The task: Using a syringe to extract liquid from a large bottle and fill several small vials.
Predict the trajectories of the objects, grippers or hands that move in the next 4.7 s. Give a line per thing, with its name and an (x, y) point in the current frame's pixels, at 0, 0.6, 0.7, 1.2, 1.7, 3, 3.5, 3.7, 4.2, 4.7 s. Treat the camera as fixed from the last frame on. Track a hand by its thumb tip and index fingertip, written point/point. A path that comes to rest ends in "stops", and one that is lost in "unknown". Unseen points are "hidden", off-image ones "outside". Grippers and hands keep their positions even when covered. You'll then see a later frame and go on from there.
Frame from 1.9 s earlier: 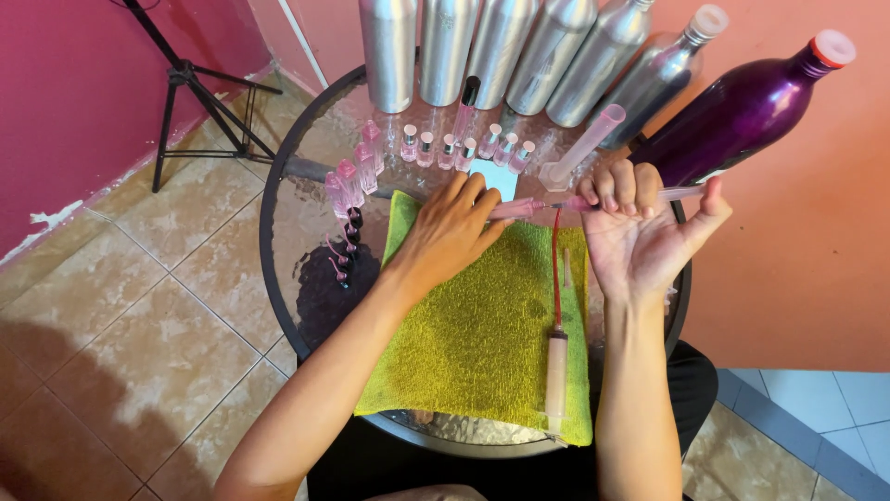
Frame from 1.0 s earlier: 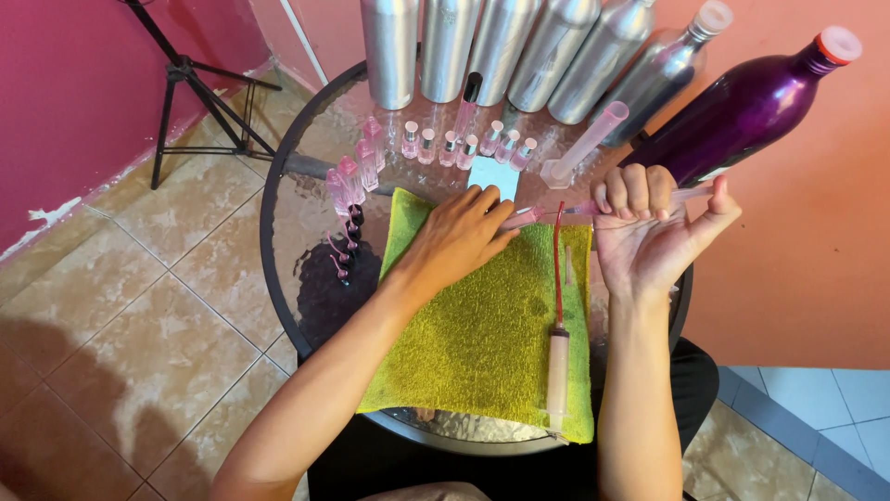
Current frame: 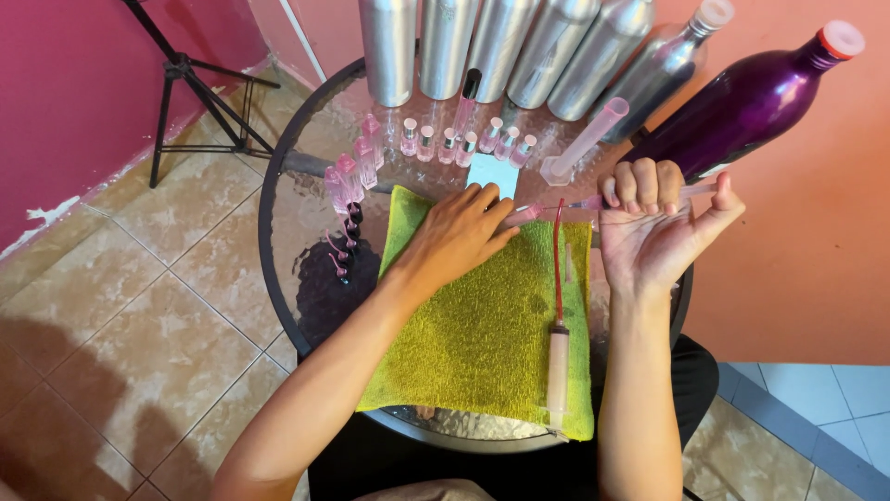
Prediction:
slim clear syringe with needle: (647, 196) (647, 196) (646, 196) (645, 195) (644, 196) (641, 195) (636, 194) (622, 190) (615, 204) (619, 216)
slender open glass vial: (513, 218) (514, 219) (513, 219) (513, 219) (514, 219) (515, 218) (523, 219) (529, 226) (541, 263) (544, 272)
left hand: (511, 231)/(510, 208) (511, 231)/(510, 206) (511, 232)/(510, 207) (512, 231)/(510, 210) (512, 232)/(508, 210) (512, 232)/(508, 209) (516, 236)/(512, 209) (520, 249)/(522, 230) (545, 279)/(541, 264) (553, 286)/(546, 274)
right hand: (723, 179)/(672, 223) (720, 181)/(674, 222) (720, 180)/(673, 222) (716, 178)/(674, 221) (712, 178)/(674, 220) (703, 175)/(674, 219) (705, 171)/(662, 217) (689, 181)/(648, 156) (664, 169)/(643, 158) (662, 170)/(637, 161)

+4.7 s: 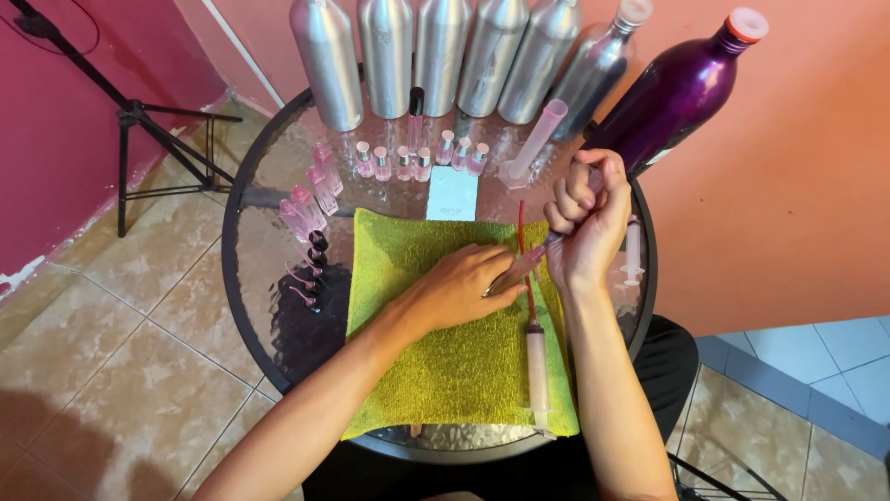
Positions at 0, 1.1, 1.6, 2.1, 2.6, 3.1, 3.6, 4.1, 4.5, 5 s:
slim clear syringe with needle: (574, 212) (559, 189) (578, 208) (585, 207) (594, 209) (599, 208) (598, 208) (599, 206) stops
slender open glass vial: (513, 274) (501, 247) (516, 270) (523, 270) stops
left hand: (523, 287)/(516, 276) (507, 266)/(496, 260) (523, 285)/(515, 275) (523, 290)/(516, 281) (519, 287)/(517, 270) stops
right hand: (607, 164)/(583, 157) (589, 156)/(575, 125) (613, 158)/(591, 155) (620, 161)/(597, 154) (640, 161)/(617, 152) (645, 162)/(623, 153) (647, 163)/(624, 153) (648, 162)/(624, 151) (653, 164)/(630, 151) (659, 164)/(634, 151)

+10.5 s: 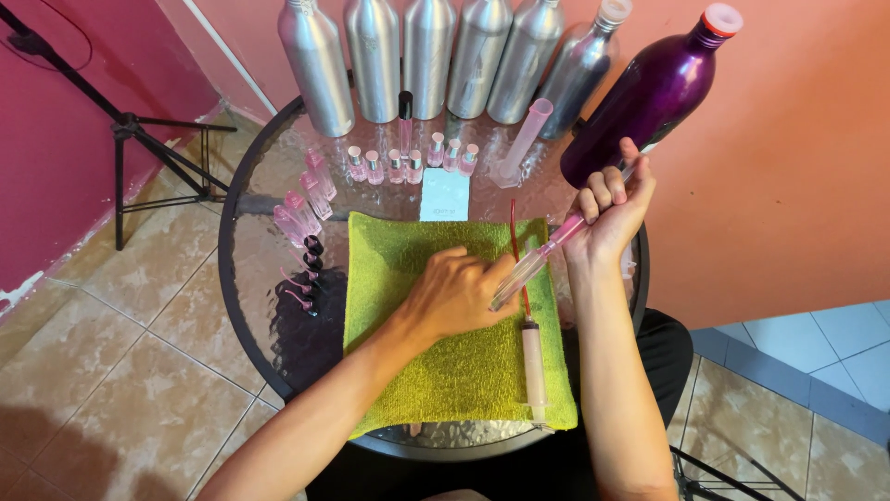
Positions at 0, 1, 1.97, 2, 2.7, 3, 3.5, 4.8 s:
slim clear syringe with needle: (599, 198) (597, 199) (599, 199) (599, 199) (602, 198) (602, 199) (602, 195) (563, 189)
slender open glass vial: (519, 278) (520, 279) (521, 280) (521, 280) (520, 279) (521, 280) (509, 257) (443, 203)
left hand: (515, 295)/(512, 280) (519, 302)/(512, 282) (520, 300)/(512, 284) (520, 300)/(512, 284) (520, 301)/(511, 284) (519, 300)/(511, 284) (505, 273)/(503, 260) (452, 217)/(427, 197)
right hand: (642, 159)/(625, 145) (639, 160)/(624, 143) (645, 159)/(628, 146) (645, 158)/(628, 146) (647, 158)/(628, 158) (648, 158)/(629, 170) (680, 162)/(647, 161) (664, 168)/(581, 198)

